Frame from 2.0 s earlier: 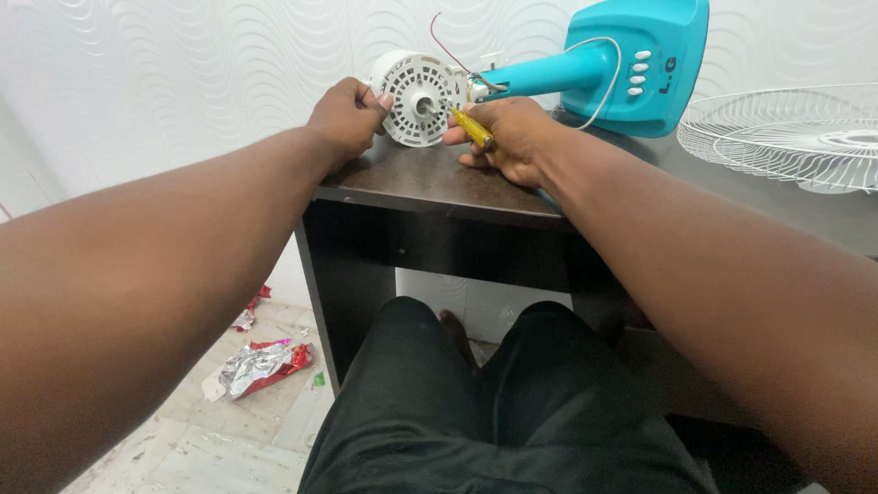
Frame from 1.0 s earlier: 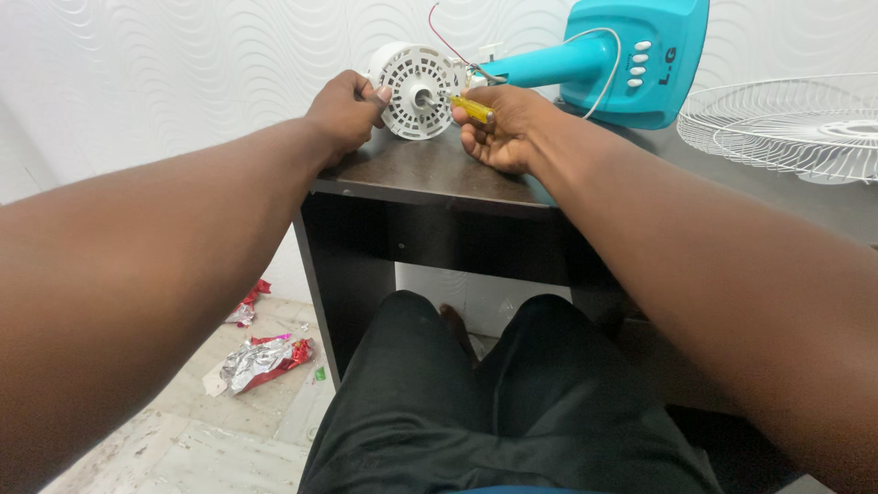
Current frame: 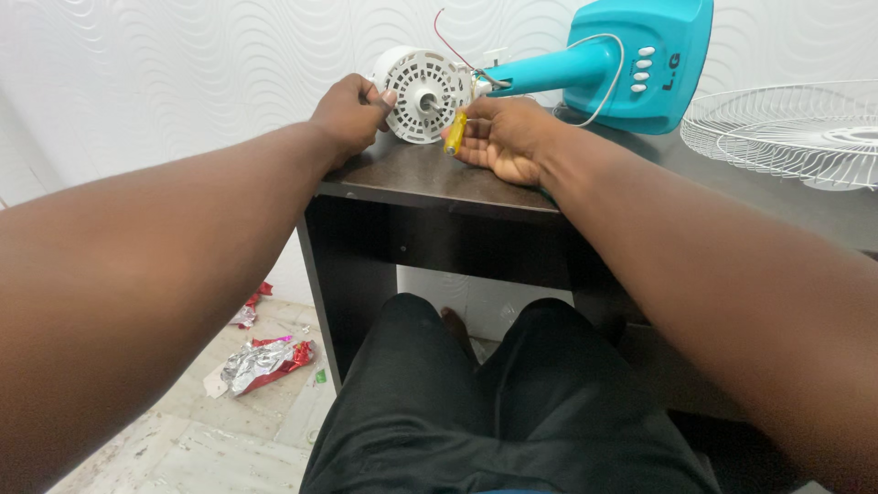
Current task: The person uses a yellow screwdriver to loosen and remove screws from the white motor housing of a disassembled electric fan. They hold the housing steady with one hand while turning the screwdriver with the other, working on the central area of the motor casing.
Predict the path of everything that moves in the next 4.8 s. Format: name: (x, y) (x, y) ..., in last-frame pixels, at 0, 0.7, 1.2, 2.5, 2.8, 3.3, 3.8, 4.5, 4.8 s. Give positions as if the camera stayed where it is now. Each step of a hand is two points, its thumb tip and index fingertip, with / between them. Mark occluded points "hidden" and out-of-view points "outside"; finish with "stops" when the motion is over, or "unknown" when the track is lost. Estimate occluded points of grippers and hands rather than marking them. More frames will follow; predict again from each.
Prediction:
yellow screwdriver: (457, 130) (469, 124) (473, 123) (473, 118) (473, 120) (475, 115) (474, 120) stops
left hand: (395, 93)/(381, 107) (397, 94)/(381, 108) (396, 92)/(380, 108) (394, 93)/(373, 85) (395, 92)/(377, 92) (393, 94)/(379, 97) stops

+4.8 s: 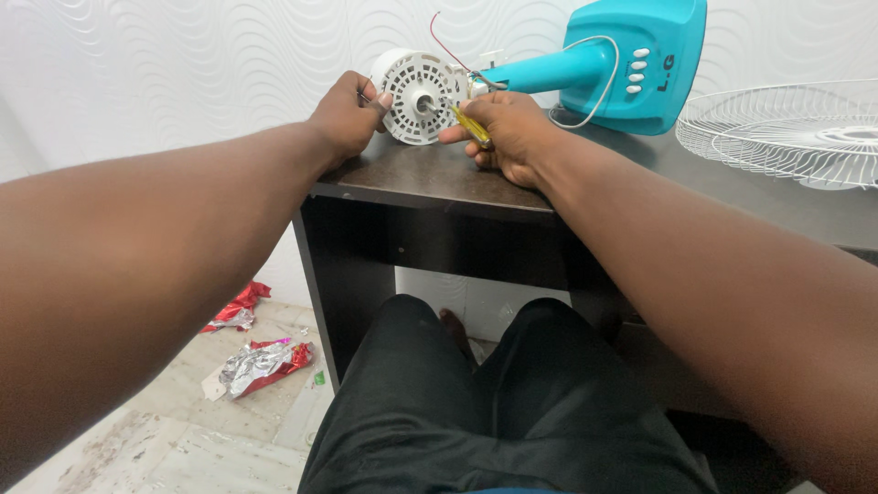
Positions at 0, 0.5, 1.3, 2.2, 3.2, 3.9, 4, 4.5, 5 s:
left hand: (388, 98)/(374, 101) (392, 101)/(377, 102) (402, 127)/(371, 110) (396, 124)/(374, 113) (380, 114)/(378, 110) (391, 119)/(379, 106) stops
right hand: (467, 103)/(456, 111) (464, 105)/(459, 114) (462, 104)/(461, 116) (478, 97)/(478, 108) (477, 114)/(479, 113) (467, 109)/(459, 122) (468, 110)/(460, 122) (463, 125)/(480, 113) (464, 108)/(461, 121)

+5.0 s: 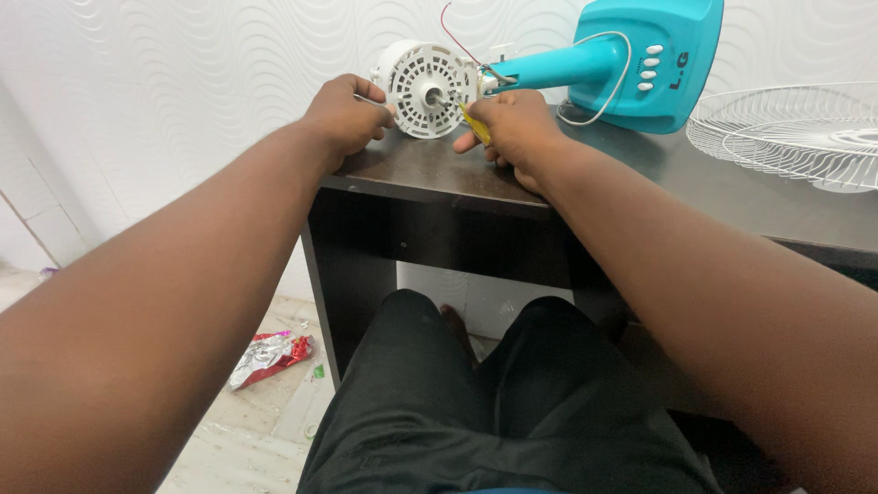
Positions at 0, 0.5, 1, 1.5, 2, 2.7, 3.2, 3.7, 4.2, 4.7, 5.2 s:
yellow screwdriver: (476, 125) (474, 122) (482, 127) (477, 123) (480, 124) (484, 128) (482, 126) (486, 133) (490, 136) (479, 127) (478, 134)

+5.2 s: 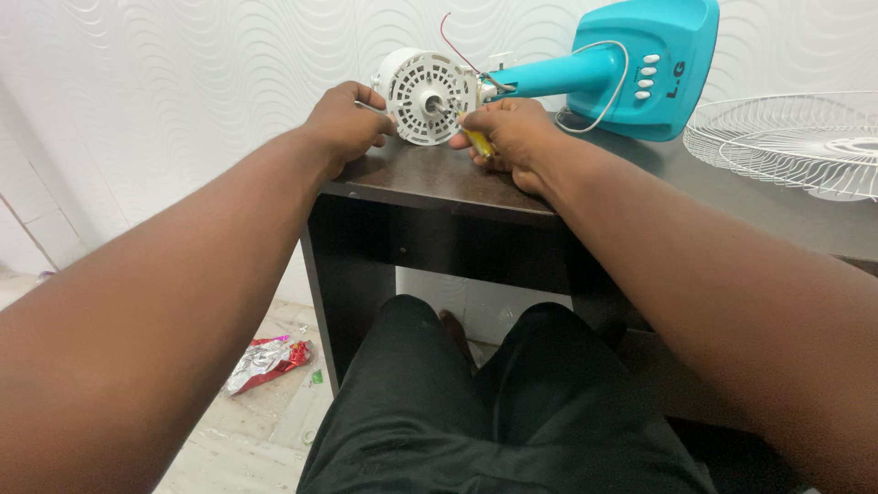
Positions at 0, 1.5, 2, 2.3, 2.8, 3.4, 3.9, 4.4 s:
yellow screwdriver: (479, 140) (470, 118) (480, 135) (479, 133) (478, 139) (464, 120) (480, 136) (477, 134)

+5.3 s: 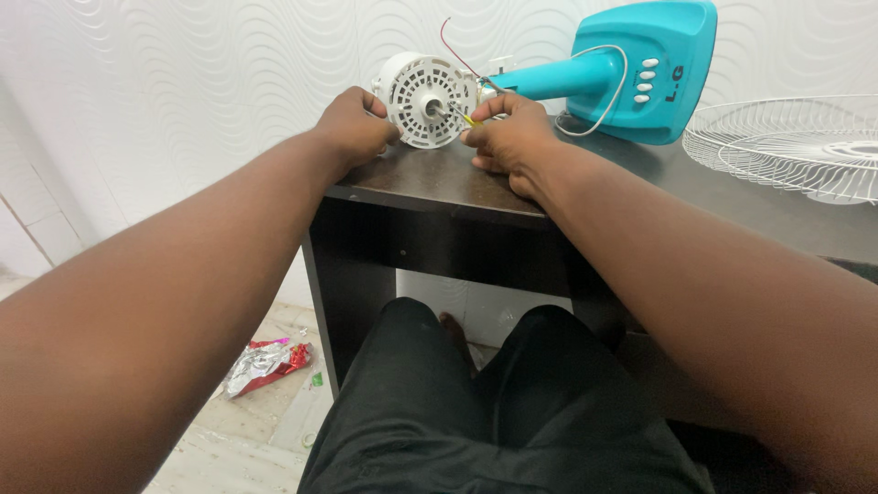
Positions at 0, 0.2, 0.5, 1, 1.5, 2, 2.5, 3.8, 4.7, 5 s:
yellow screwdriver: (469, 121) (482, 139) (481, 143) (479, 144) (470, 133) (477, 140) (474, 137) stops
left hand: (395, 135)/(381, 117) (396, 135)/(379, 118) (392, 147)/(377, 145) (404, 146)/(380, 146) (410, 147)/(383, 153) (410, 130)/(380, 143) (404, 113)/(399, 86) (398, 119)/(391, 103) stops
right hand: (464, 138)/(477, 119) (464, 129)/(475, 121) (462, 124)/(472, 124) (456, 125)/(466, 123) (465, 116)/(466, 125) stops

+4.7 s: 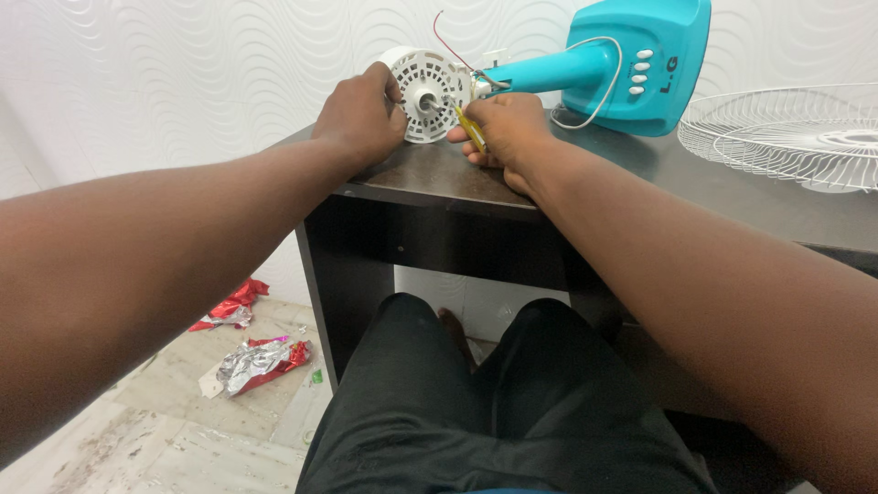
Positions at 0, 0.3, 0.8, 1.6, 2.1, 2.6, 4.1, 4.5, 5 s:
yellow screwdriver: (469, 129) (468, 130) (470, 130) (472, 137) (469, 132) (459, 114) hidden (466, 139) (472, 131)
right hand: (466, 107)/(462, 117) (467, 108)/(458, 118) (469, 109)/(462, 118) (459, 111)/(457, 120) (466, 110)/(457, 120) (453, 121)/(471, 117) (457, 115)/(474, 120) (457, 116)/(458, 122) (464, 111)/(462, 115)

